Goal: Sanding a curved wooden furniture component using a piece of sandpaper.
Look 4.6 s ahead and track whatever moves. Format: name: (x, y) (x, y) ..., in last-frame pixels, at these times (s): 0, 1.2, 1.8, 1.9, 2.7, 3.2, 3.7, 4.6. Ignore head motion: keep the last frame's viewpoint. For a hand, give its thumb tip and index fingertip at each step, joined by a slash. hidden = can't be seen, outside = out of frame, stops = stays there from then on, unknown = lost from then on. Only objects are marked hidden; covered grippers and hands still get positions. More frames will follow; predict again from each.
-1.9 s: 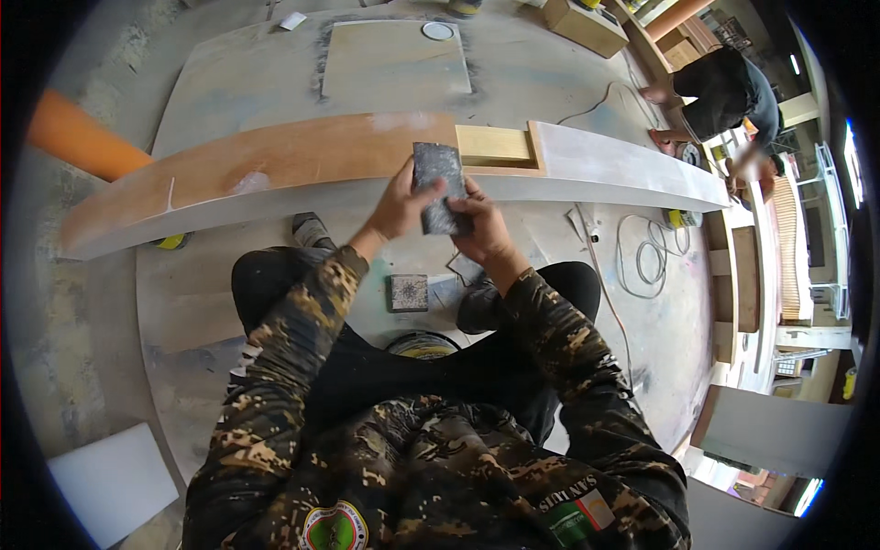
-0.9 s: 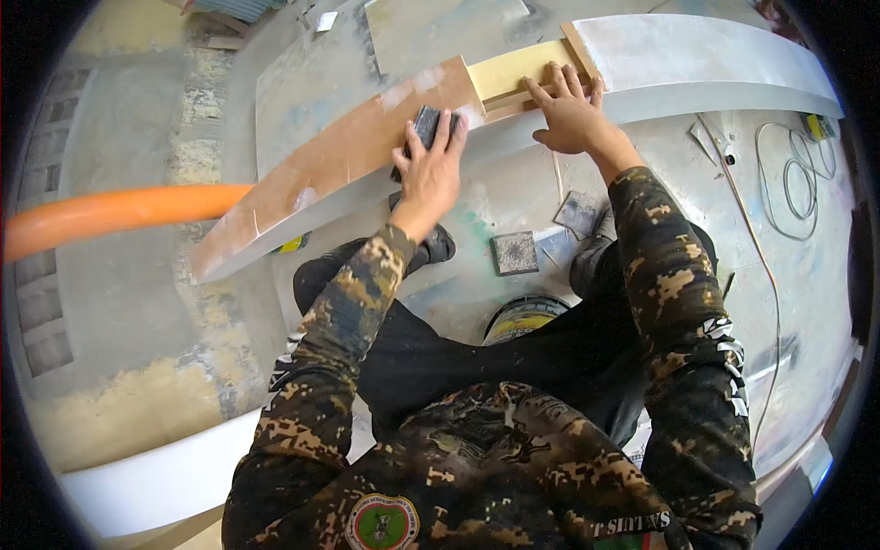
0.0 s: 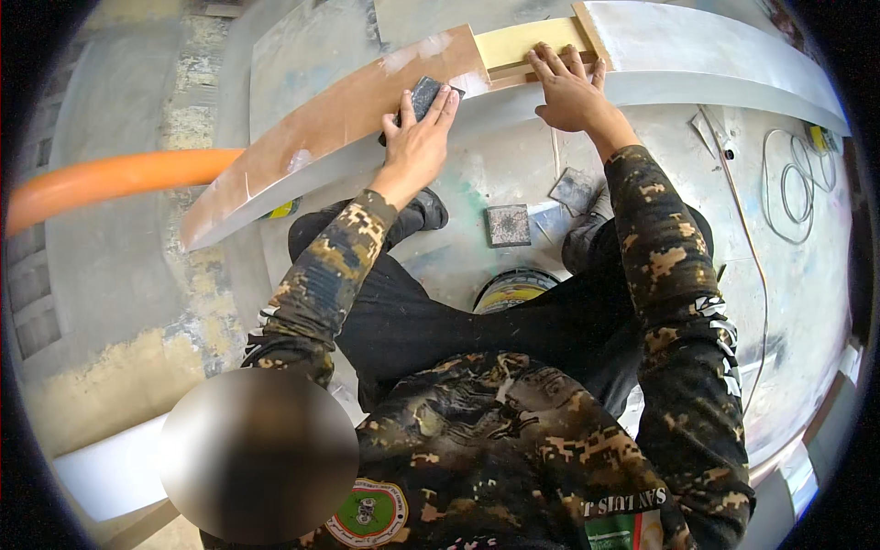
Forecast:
dark gray sandpaper block: (426, 103) (429, 76) (437, 90) (433, 74) (438, 101) (425, 85) (436, 91) (420, 82)
left hand: (432, 135)/(453, 93) (454, 108)/(464, 67) (469, 116)/(472, 76) (463, 97)/(466, 55) (471, 123)/(472, 83) (451, 111)/(455, 69) (462, 118)/(467, 76) (443, 106)/(446, 66)
right hand: (549, 104)/(535, 52) (540, 108)/(532, 50) (537, 109)/(533, 49) (532, 108)/(530, 47) (531, 109)/(530, 51) (530, 109)/(531, 52) (532, 110)/(534, 56) (525, 107)/(528, 52)

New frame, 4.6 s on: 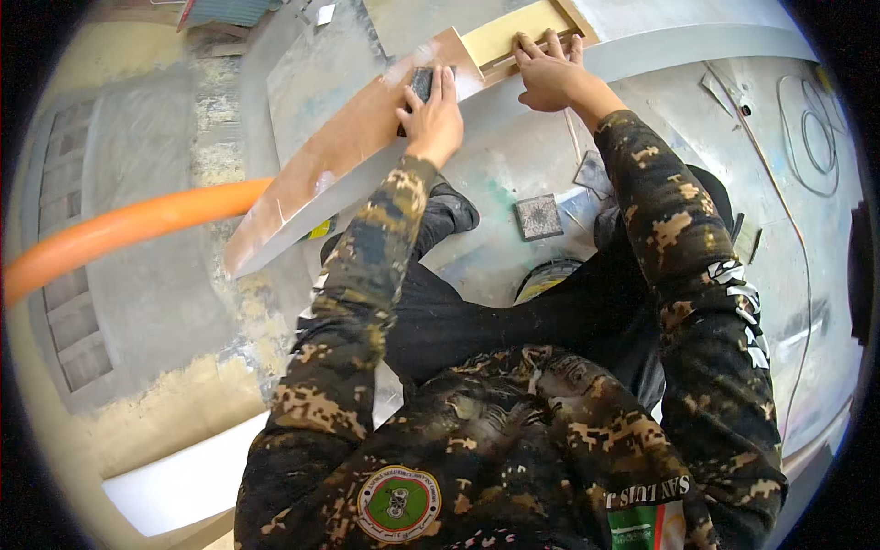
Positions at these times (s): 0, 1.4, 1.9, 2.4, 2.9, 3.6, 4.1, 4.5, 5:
dark gray sandpaper block: (424, 89) (409, 98) (443, 104) (435, 98) (427, 88) (418, 92) (446, 89) (456, 79) (451, 85)
left hand: (450, 108)/(445, 69) (433, 124)/(431, 80) (459, 129)/(466, 88) (453, 126)/(459, 87) (460, 103)/(452, 65) (442, 124)/(444, 78) (439, 138)/(466, 91) (479, 139)/(475, 84) (472, 139)/(473, 89)

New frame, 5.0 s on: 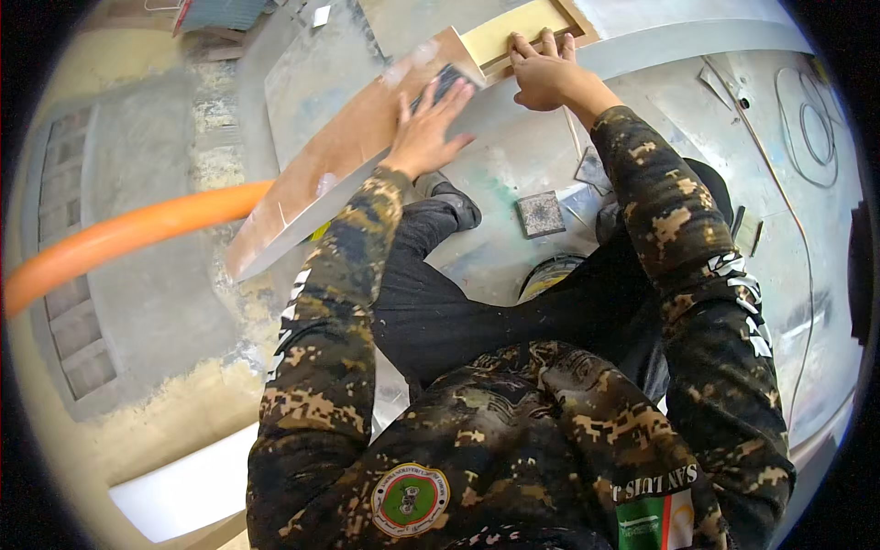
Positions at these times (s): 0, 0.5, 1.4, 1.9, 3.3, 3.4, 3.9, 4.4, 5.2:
dark gray sandpaper block: (445, 84) (438, 89) (464, 85) (416, 105) (430, 91) (435, 89) (532, 44) (491, 60) (464, 92)
left hand: (469, 137)/(467, 87) (460, 138)/(456, 90) (478, 133)/(482, 78) (437, 123)/(415, 89) (391, 99)/(377, 76) (391, 102)/(379, 79) (392, 111)/(385, 85) (392, 119)/(383, 94) (399, 122)/(392, 97)
right hand: (522, 96)/(514, 43) (524, 94)/(514, 46) (525, 93)/(516, 45) (494, 91)/(492, 45) (445, 111)/(431, 80) (452, 111)/(434, 80) (542, 74)/(539, 37) (506, 79)/(497, 44) (484, 110)/(468, 67)

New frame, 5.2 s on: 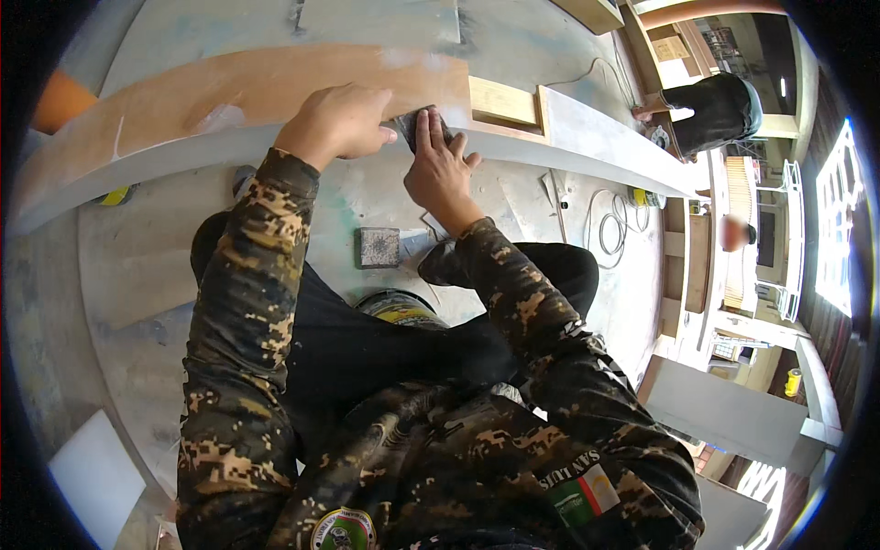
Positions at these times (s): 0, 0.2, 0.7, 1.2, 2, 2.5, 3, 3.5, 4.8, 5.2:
dark gray sandpaper block: (418, 129) (447, 122) (447, 109) (462, 127) (441, 56) (425, 60) (360, 83) (366, 87) (346, 56) (333, 46)
left hand: (379, 135)/(374, 96) (380, 140)/(375, 99) (390, 149)/(387, 108) (388, 152)/(384, 109) (412, 166)/(404, 135) (414, 168)/(403, 138) (389, 134)/(384, 131) (431, 138)/(387, 66) (405, 80)/(370, 39) (399, 70)/(357, 34)
right hand: (427, 157)/(440, 111) (439, 158)/(453, 113) (435, 144)/(454, 99) (447, 157)/(468, 115) (416, 65)/(440, 47) (401, 69)/(439, 50) (407, 83)/(419, 50) (523, 89)/(547, 90) (511, 88)/(535, 86) (509, 88)/(533, 85)

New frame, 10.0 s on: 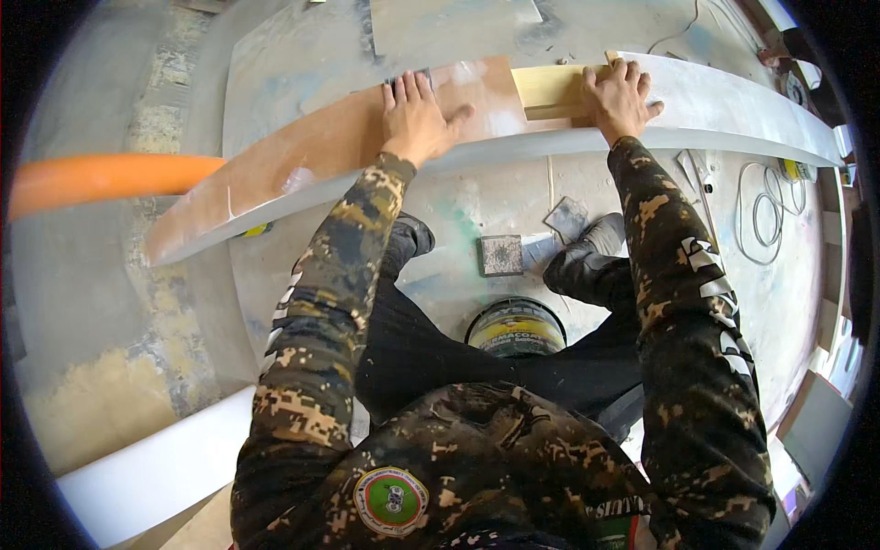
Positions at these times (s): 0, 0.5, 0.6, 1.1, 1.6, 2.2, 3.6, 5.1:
dark gray sandpaper block: (407, 84) (418, 94) (398, 76) (394, 75) (412, 93) (400, 74) (439, 115) (484, 65)
left hand: (469, 106)/(418, 73) (468, 125)/(427, 80) (457, 104)/(413, 67) (454, 99)/(410, 67) (455, 115)/(421, 81) (447, 91)/(409, 65) (474, 151)/(452, 101) (427, 167)/(419, 94)
right hand: (594, 73)/(620, 61) (596, 72)/(624, 62) (587, 68)/(616, 57) (587, 70)/(616, 56) (591, 70)/(621, 56) (584, 65)/(616, 53) (548, 90)/(557, 71) (480, 110)/(453, 73)

